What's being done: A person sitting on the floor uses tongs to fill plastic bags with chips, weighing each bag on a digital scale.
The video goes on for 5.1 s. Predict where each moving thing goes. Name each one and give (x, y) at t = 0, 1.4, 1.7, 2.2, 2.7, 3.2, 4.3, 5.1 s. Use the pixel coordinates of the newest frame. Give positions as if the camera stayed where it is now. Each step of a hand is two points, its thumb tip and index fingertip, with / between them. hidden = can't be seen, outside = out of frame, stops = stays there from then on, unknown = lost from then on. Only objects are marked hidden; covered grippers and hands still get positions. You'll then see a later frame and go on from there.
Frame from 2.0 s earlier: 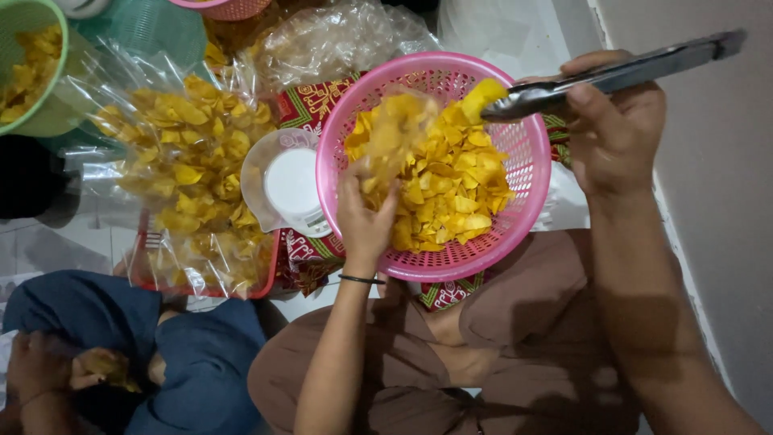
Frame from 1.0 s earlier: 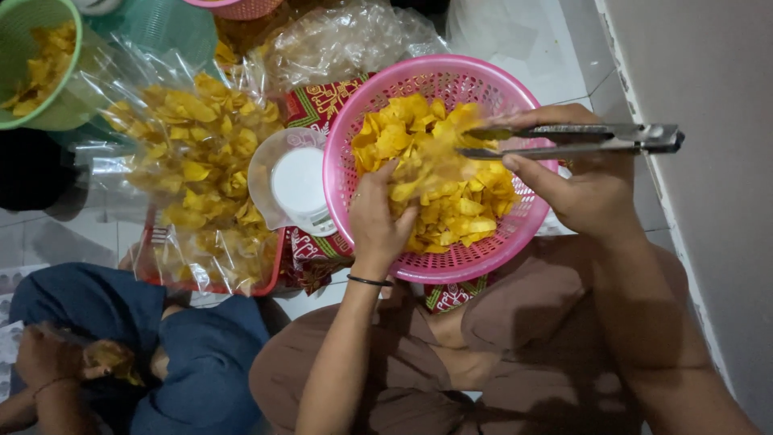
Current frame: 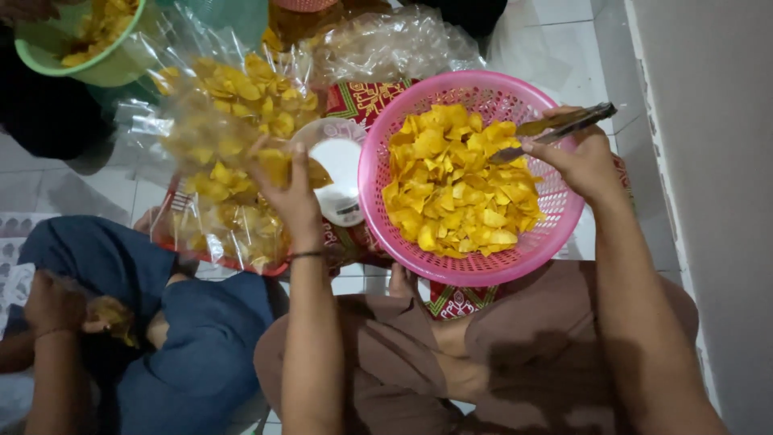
metal tongs: (553, 130) (545, 140) (547, 141) (544, 143) (542, 144) (538, 145) (476, 197) (459, 211)
small clear plastic bag of chips: (248, 147) (343, 156) (343, 156) (343, 156) (343, 156) (343, 156) (343, 156) (339, 139)
left hand: (300, 144)/(254, 134) (349, 219)/(332, 203) (346, 221)/(330, 201) (352, 222)/(331, 204) (355, 227)/(329, 206) (351, 222)/(327, 212) (329, 234)/(315, 248) (338, 167)/(312, 151)
right hand: (522, 153)/(545, 116) (517, 157)/(538, 124) (516, 158)/(540, 126) (514, 162)/(538, 129) (514, 162)/(536, 130) (510, 164)/(534, 131) (461, 226)/(453, 185) (461, 236)/(464, 213)

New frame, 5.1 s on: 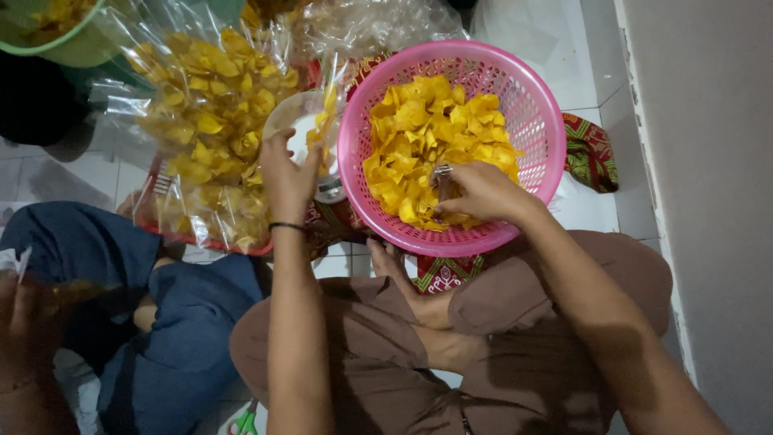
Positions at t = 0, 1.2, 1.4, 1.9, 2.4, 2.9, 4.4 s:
metal tongs: (443, 187) (518, 119) (509, 127) (533, 105) (534, 147) (502, 173) (545, 148)
small clear plastic bag of chips: (321, 118) (380, 128) (402, 125) (395, 122) (402, 125) (417, 117) (436, 118)
left hand: (319, 147)/(292, 131) (410, 154)/(379, 130) (422, 158)/(396, 132) (415, 152)/(389, 121) (425, 159)/(395, 132) (427, 165)/(399, 133) (433, 169)/(407, 134)
right hand: (446, 212)/(448, 190) (489, 140)/(495, 113) (486, 158)/(493, 120) (487, 136)/(500, 103) (489, 169)/(504, 131) (487, 195)/(497, 150) (508, 155)/(533, 142)

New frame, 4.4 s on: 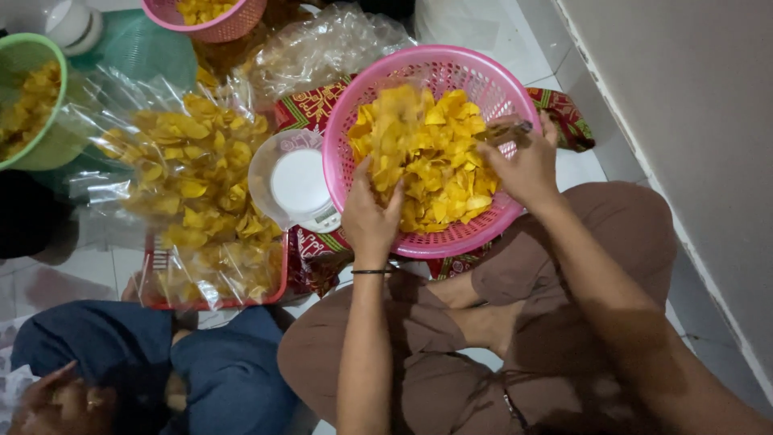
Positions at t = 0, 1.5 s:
small clear plastic bag of chips: (394, 135) (405, 152)
right hand: (469, 150)/(489, 131) (434, 135)/(447, 96)

